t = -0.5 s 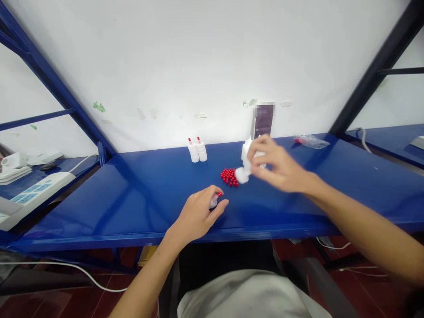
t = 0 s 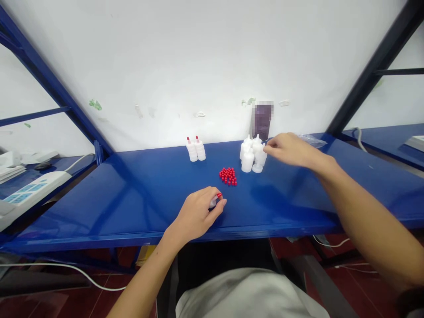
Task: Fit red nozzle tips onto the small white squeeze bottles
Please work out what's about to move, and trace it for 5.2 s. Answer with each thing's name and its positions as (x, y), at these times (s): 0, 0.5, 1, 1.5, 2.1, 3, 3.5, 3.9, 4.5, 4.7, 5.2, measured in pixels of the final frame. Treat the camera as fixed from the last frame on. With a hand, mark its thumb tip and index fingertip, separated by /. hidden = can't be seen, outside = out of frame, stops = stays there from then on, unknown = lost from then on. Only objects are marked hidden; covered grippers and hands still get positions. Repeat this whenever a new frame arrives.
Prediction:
small white squeeze bottle: (212, 202) (213, 202) (215, 206) (215, 200) (215, 201) (261, 155) hidden hidden hidden hidden hidden
right hand: (266, 150)/(278, 157) (253, 154)/(266, 162) (219, 200)/(227, 203) (231, 188)/(230, 188) (229, 188)/(227, 186) (266, 148)/(271, 153) (251, 156)/(254, 159) (219, 199)/(223, 196) (220, 195)/(224, 208) (220, 191)/(226, 208) (240, 162)/(250, 176)

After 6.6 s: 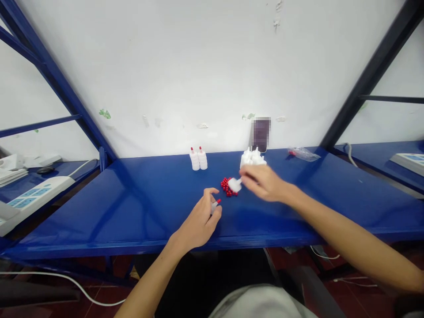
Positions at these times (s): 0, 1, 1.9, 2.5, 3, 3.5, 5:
small white squeeze bottle: (213, 208) (221, 209) (219, 213) (220, 214) (220, 214) (221, 209) hidden
small white squeeze bottle: (195, 163) (195, 163) (195, 163) (195, 163) (195, 163) (195, 163) (216, 212)
red nozzle tip: (219, 201) (229, 203) (236, 196) hidden hidden hidden hidden
left hand: (221, 206)/(220, 195) (232, 215)/(229, 207) (233, 218)/(228, 211) (232, 218)/(227, 213) (232, 218)/(227, 213) (236, 216)/(227, 200) (221, 213)/(220, 214)
right hand: (242, 179)/(244, 183) (235, 196)/(241, 196) (235, 200)/(236, 200) (239, 200)/(233, 203) (238, 199)/(238, 199) (226, 204)/(230, 206) (224, 209)/(224, 202)

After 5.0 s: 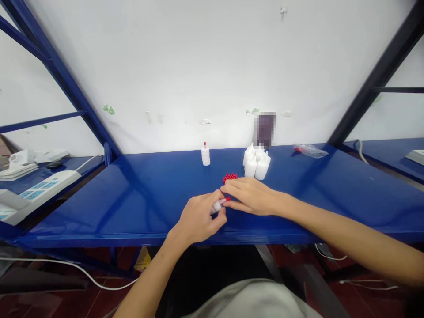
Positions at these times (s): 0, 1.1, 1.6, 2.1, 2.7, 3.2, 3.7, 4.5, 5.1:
small white squeeze bottle: (217, 206) (214, 198) (227, 195) (264, 162) hidden hidden hidden hidden hidden
small white squeeze bottle: hidden hidden (217, 205) (216, 205) (218, 207) (218, 207) (219, 205) (235, 188) (250, 175)
small white squeeze bottle: hidden hidden hidden hidden hidden hidden hidden (214, 205) (209, 195)
red nozzle tip: hidden hidden hidden hidden hidden hidden hidden (219, 200) (216, 188)
left hand: (222, 207)/(221, 207) (223, 201)/(223, 195) (228, 208)/(228, 194) (229, 206)/(222, 205) (228, 208)/(219, 209) (222, 206)/(226, 202) (226, 205)/(226, 201) (226, 205)/(220, 203) (215, 195)/(219, 193)
right hand: (225, 203)/(226, 196) (240, 192)/(242, 192) (236, 193)/(241, 197) (271, 152)/(276, 157) (244, 185)/(254, 189) (230, 194)/(240, 203) (241, 197)/(247, 199) (240, 183)/(244, 189) (249, 169)/(254, 173)

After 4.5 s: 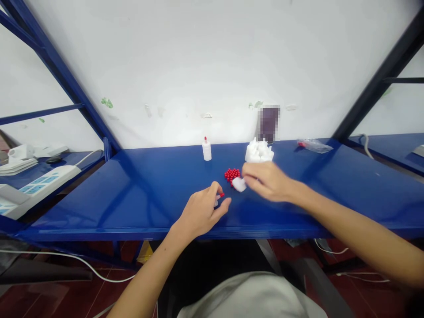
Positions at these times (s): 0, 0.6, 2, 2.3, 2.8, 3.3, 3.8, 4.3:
small white squeeze bottle: (238, 184) (254, 171) hidden hidden hidden hidden hidden hidden
small white squeeze bottle: (217, 201) (212, 190) (222, 201) (222, 200) (254, 169) hidden hidden hidden
small white squeeze bottle: hidden hidden hidden hidden (216, 203) (220, 197) stops
red nozzle tip: (222, 195) (219, 183) hidden hidden hidden hidden hidden hidden
red nozzle tip: hidden hidden hidden hidden (220, 197) (229, 189) hidden hidden
left hand: (229, 200)/(223, 199) (218, 190)/(222, 188) (232, 203)/(231, 200) (233, 205)/(232, 191) (226, 198)/(216, 208) (231, 202)/(231, 194) (228, 200)/(233, 194) (229, 202)/(230, 197)
right hand: (244, 178)/(247, 184) (252, 165)/(258, 169) (245, 190)/(250, 193) (237, 195)/(240, 196) (258, 160)/(264, 168) (237, 188)/(239, 186) (240, 185)/(252, 191) (241, 192)/(252, 193)

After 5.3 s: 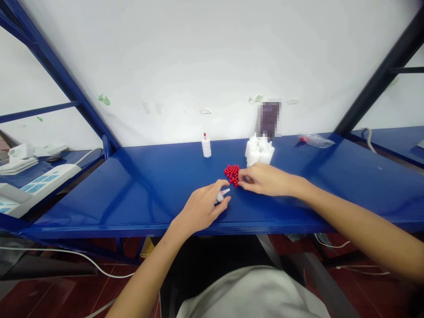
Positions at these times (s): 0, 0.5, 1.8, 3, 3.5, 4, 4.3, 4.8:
small white squeeze bottle: (221, 195) (237, 182) hidden hidden hidden hidden hidden hidden
small white squeeze bottle: hidden (219, 195) (221, 199) (227, 181) (255, 164) hidden hidden hidden
small white squeeze bottle: (206, 148) (206, 148) (206, 148) (206, 148) (206, 147) (215, 181) (222, 200) (221, 202)
red nozzle tip: hidden hidden hidden hidden (205, 135) (220, 169) (232, 192) hidden
left hand: (229, 198)/(231, 188) (230, 197)/(229, 174) (224, 199)/(224, 204) (232, 184)/(232, 161) (211, 141)/(207, 137) (217, 175)/(216, 176) (227, 202)/(222, 205) (223, 204)/(224, 201)
right hand: (240, 185)/(246, 187) (244, 172)/(245, 175) (226, 196)/(236, 200) (237, 178)/(241, 184) (259, 151)/(267, 158) (243, 175)/(246, 177) (230, 198)/(234, 195) (248, 192)/(260, 200)

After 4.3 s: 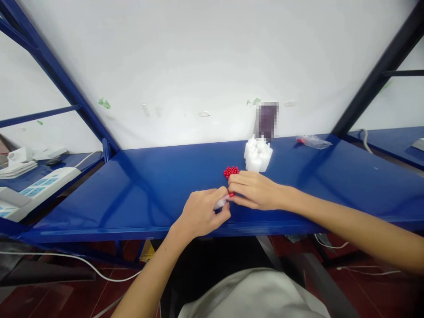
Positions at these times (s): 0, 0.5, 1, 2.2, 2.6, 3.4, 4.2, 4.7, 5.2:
small white squeeze bottle: (221, 202) (220, 204) (218, 201) (266, 178) (264, 173) (264, 173) (264, 173) hidden hidden
small white squeeze bottle: hidden hidden hidden (217, 192) (219, 200) (220, 201) (223, 203) (265, 169) hidden
red nozzle tip: hidden hidden hidden (224, 186) (229, 193) hidden hidden hidden hidden
left hand: (226, 204)/(222, 207) (222, 207)/(223, 204) (224, 202)/(223, 198) (223, 194)/(222, 193) (230, 203)/(224, 201) (231, 203)/(233, 195) (234, 210)/(235, 188) (228, 198)/(218, 209) (224, 200)/(226, 202)
right hand: (229, 200)/(233, 197) (247, 194)/(259, 201) (241, 191)/(247, 192) (269, 177)/(276, 184) (242, 192)/(248, 195) (236, 191)/(245, 194) (232, 204)/(233, 206) (273, 162)/(277, 169) (247, 189)/(256, 194)

